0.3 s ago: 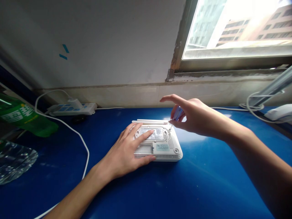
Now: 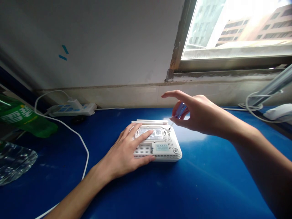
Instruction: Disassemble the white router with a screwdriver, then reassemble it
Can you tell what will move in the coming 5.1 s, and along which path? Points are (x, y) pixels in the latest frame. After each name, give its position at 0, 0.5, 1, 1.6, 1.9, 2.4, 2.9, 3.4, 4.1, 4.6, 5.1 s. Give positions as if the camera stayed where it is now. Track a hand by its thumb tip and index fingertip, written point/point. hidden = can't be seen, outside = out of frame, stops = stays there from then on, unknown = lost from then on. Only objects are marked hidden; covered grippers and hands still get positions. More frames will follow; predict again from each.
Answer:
screwdriver with clear purple handle: (178, 115) (189, 109) (215, 112) (207, 108) (192, 102) (183, 127) (179, 132) (177, 132) (182, 135) (178, 136) (179, 137)
small black screw: (169, 129) (174, 129) (179, 131) (184, 133) (184, 133) hidden hidden hidden hidden hidden hidden
left hand: (153, 158)/(152, 131) (174, 136)/(170, 125) (178, 130)/(181, 134) (179, 130)/(178, 123) (164, 159)/(164, 129) (157, 157)/(153, 123) (148, 154)/(154, 129) (148, 155)/(154, 130) (148, 154)/(153, 131) stops
right hand: (172, 118)/(160, 97) (180, 113)/(172, 91) (208, 117)/(192, 101) (202, 114)/(197, 94) (185, 107)/(189, 89) (176, 131)/(180, 116) (169, 132)/(173, 122) (170, 133)/(168, 123) (177, 138)/(169, 123) (172, 134)/(173, 134) (173, 136)/(175, 135)

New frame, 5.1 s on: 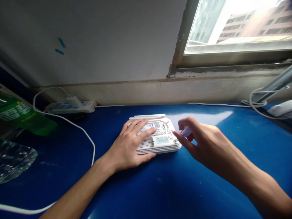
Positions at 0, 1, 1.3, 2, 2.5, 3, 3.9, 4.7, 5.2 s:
right hand: (177, 133)/(179, 132) (178, 138)/(174, 125) (175, 133)/(177, 124) (173, 134)/(184, 135) (170, 131)/(171, 133) unknown

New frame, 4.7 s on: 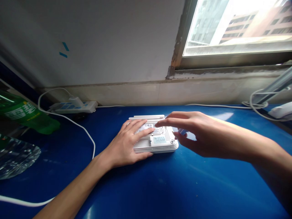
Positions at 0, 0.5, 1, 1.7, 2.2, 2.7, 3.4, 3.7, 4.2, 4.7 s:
screwdriver with clear purple handle: (181, 133) (178, 133) (179, 131) (177, 133) (177, 130) (179, 128) (188, 114) (192, 110) (201, 112) (203, 112)
small black screw: hidden hidden hidden hidden hidden hidden (176, 135) (180, 130) (184, 130) (186, 130)
right hand: (175, 133)/(156, 127) (173, 137)/(155, 126) (169, 137)/(156, 126) (169, 138)/(158, 130) (169, 137)/(156, 121) (177, 136)/(158, 119) (184, 121)/(173, 101) (188, 117)/(179, 96) (197, 116)/(185, 103) (200, 116)/(187, 104)

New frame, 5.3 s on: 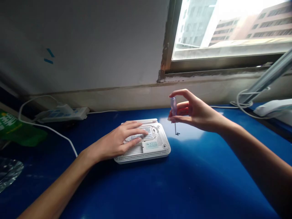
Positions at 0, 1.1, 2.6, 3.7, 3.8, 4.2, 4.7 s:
white router: (142, 142) (144, 138) stops
screwdriver with clear purple handle: (174, 114) (170, 123) (167, 140) (165, 138) (164, 138) (167, 143) (164, 142)
left hand: (141, 139)/(149, 134) (140, 165)/(144, 136) (143, 162)/(145, 134) stops
right hand: (170, 120)/(169, 99) (162, 129)/(174, 104) (158, 141)/(150, 129) (157, 140)/(152, 124) (159, 141)/(151, 123) (156, 144)/(159, 141) (158, 142)/(151, 132)

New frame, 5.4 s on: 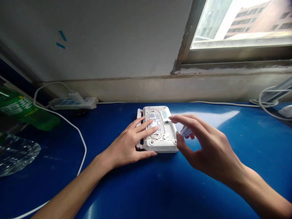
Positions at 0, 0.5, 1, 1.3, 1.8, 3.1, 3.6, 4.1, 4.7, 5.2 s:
right hand: (178, 133)/(170, 120) (175, 132)/(170, 119) (176, 132)/(173, 126) (176, 132)/(173, 122) (178, 132)/(170, 116) (177, 132)/(174, 124) (178, 133)/(173, 124) (179, 134)/(172, 121) (176, 135)/(172, 126) (175, 132)/(174, 118)

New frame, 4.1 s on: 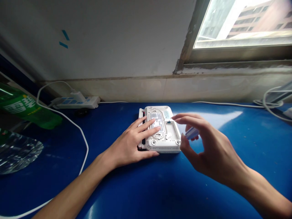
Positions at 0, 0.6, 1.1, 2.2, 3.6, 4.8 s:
screwdriver with clear purple handle: (189, 134) (188, 135) (185, 131) (190, 128) (214, 109) (224, 106)
small black screw: hidden hidden hidden (175, 147) hidden (194, 132)
left hand: (156, 155)/(159, 127) (155, 155)/(159, 127) (156, 155)/(159, 127) (149, 154)/(157, 130) (163, 133)/(166, 134) (188, 127)/(187, 130)
right hand: (181, 134)/(175, 121) (178, 135)/(174, 126) (177, 133)/(177, 119) (178, 138)/(190, 108) (198, 113)/(228, 95) (212, 105)/(233, 94)

